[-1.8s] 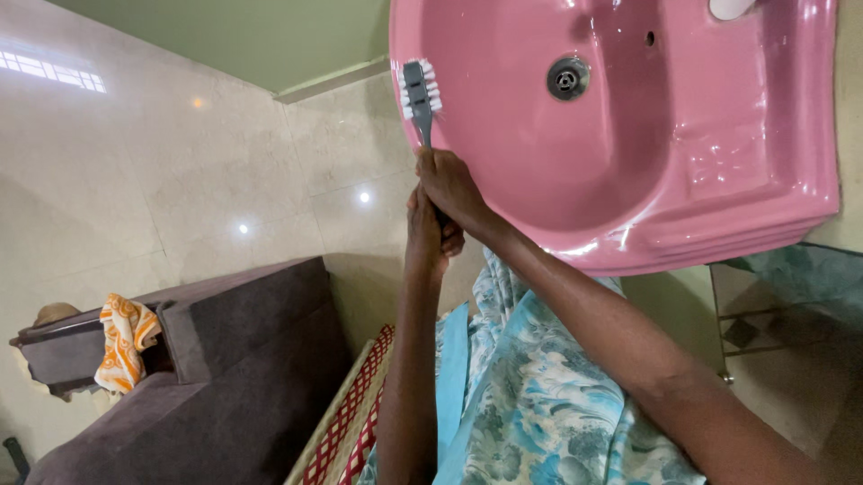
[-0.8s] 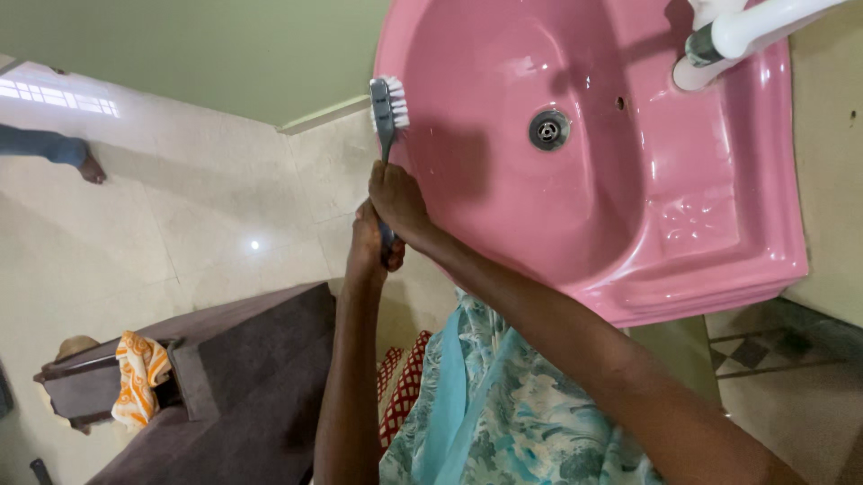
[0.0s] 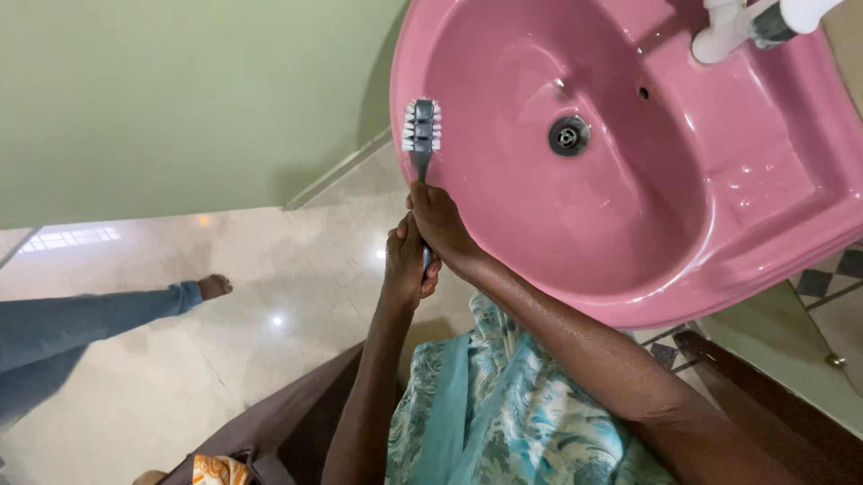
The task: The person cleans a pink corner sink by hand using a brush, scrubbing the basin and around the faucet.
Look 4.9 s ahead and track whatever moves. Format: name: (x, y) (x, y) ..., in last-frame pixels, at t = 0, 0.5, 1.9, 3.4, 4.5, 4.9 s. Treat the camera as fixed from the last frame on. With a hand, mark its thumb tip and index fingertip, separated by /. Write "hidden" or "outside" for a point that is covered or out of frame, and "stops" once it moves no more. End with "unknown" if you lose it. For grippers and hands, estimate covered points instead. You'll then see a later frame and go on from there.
grey scrub brush with white bristles: (421, 160) (424, 136) (469, 108) (534, 124) (516, 129) (511, 140)
left hand: (412, 213)/(428, 224) (417, 183)/(413, 185) (454, 141)/(441, 173) (511, 150)/(512, 187) (502, 171)/(495, 194) (502, 192)/(503, 195)
right hand: (416, 181)/(412, 207) (410, 151)/(402, 174) (457, 120)/(450, 134) (526, 133)/(506, 156) (506, 141)/(498, 163) (502, 147)/(494, 166)

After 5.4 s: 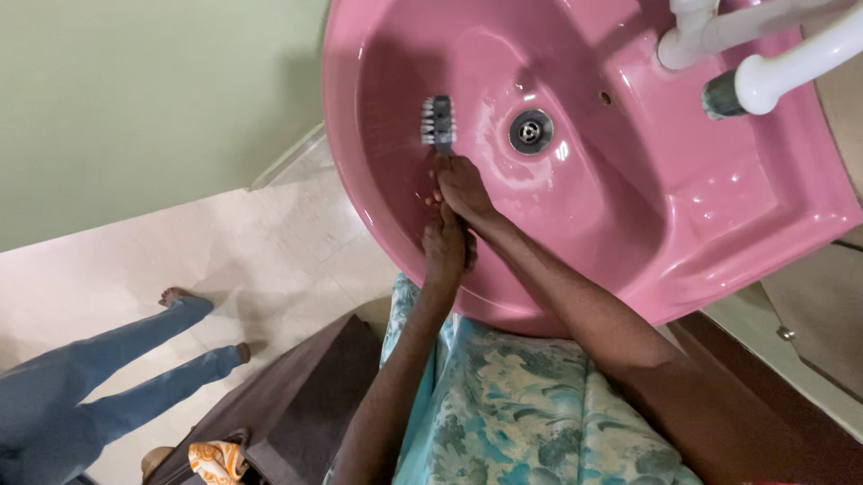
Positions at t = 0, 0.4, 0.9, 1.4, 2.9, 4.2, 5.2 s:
grey scrub brush with white bristles: (444, 143) (468, 105) (463, 118) (465, 151) (604, 173) (582, 187) (556, 256)
left hand: (449, 203)/(472, 236) (463, 163)/(481, 190) (458, 182)/(479, 216) (475, 210)/(500, 232) (580, 211)/(572, 231) (573, 208)/(573, 218) (592, 323)/(588, 320)
right hand: (438, 159)/(434, 179) (460, 121)/(453, 142) (455, 132)/(451, 161) (462, 160)/(464, 182) (584, 180)/(586, 193) (588, 189)/(557, 201) (563, 267)/(562, 283)

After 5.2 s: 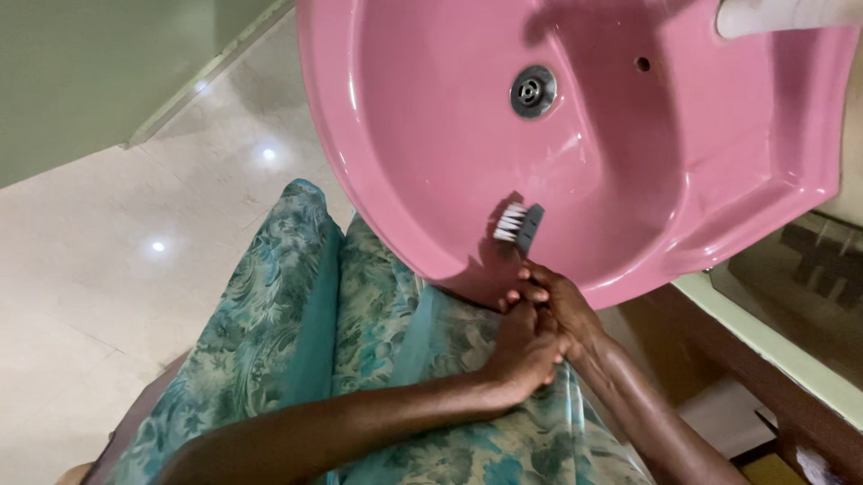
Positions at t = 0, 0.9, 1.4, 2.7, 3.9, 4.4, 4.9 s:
grey scrub brush with white bristles: (523, 247) (420, 223) (361, 129) outside (432, 64) (454, 73) (463, 46)
left hand: (558, 321)/(551, 317) (431, 291)/(441, 298) (363, 219)/(379, 232) (374, 81)/(382, 109) (429, 134)/(427, 131) (435, 137)/(436, 126) (441, 125)/(448, 142)
right hand: (528, 258)/(528, 276) (424, 229)/(417, 254) (360, 139)/(352, 168) (384, 6)/(370, 40) (431, 86)/(419, 113) (446, 88)/(436, 114) (452, 62)/(440, 89)

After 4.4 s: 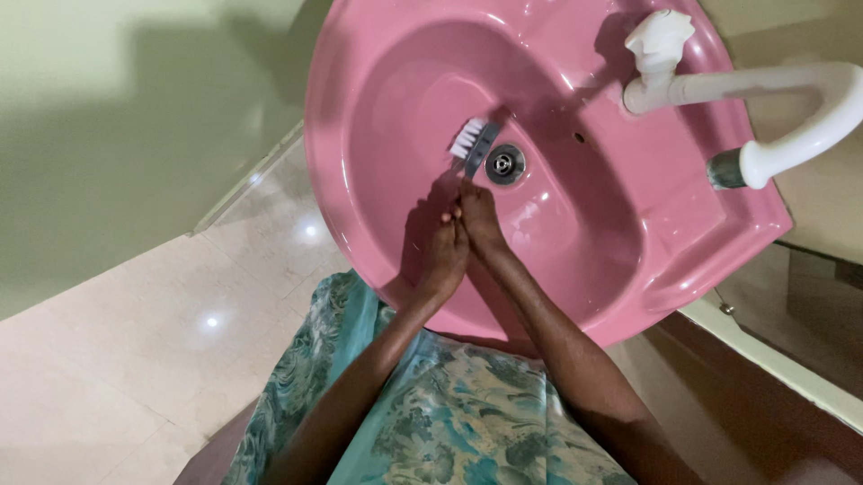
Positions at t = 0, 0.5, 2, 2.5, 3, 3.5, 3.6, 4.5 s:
grey scrub brush with white bristles: (472, 164) (479, 143) (533, 205) (543, 233) (557, 220) (585, 257) (590, 243) (517, 290)
left hand: (457, 216)/(458, 205) (462, 205)/(468, 216) (507, 250)/(506, 270) (524, 263)/(523, 274) (541, 262)/(543, 274) (586, 290)/(607, 330) (593, 290)/(615, 329) (563, 315)/(591, 330)
right hand: (466, 175)/(457, 195) (471, 156)/(461, 177) (524, 218)/(511, 232) (537, 238)/(527, 254) (548, 236)/(538, 249) (580, 261)/(578, 288) (586, 252)/(586, 278) (520, 291)/(535, 310)

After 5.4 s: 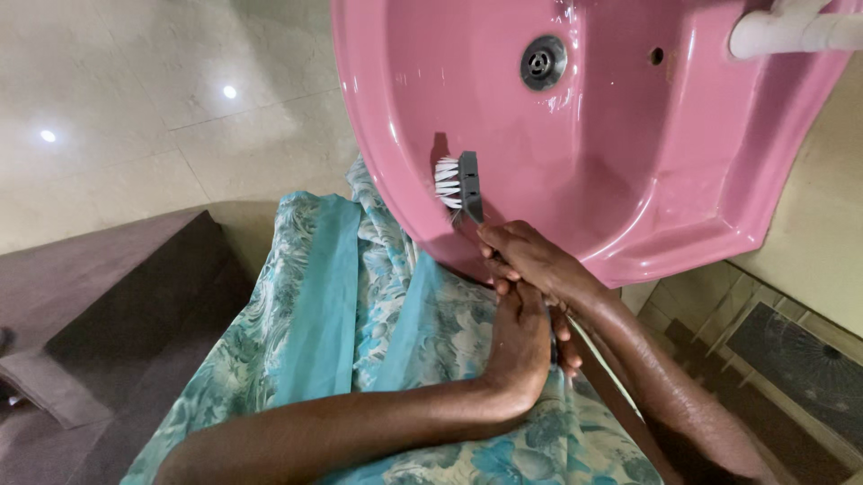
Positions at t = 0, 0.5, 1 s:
grey scrub brush with white bristles: (476, 214) (536, 248) (572, 208)
left hand: (531, 285)/(555, 311) (588, 313)/(633, 355) (556, 246)/(575, 281)
right hand: (489, 230)/(495, 261) (547, 263)/(556, 292) (565, 223)/(536, 241)

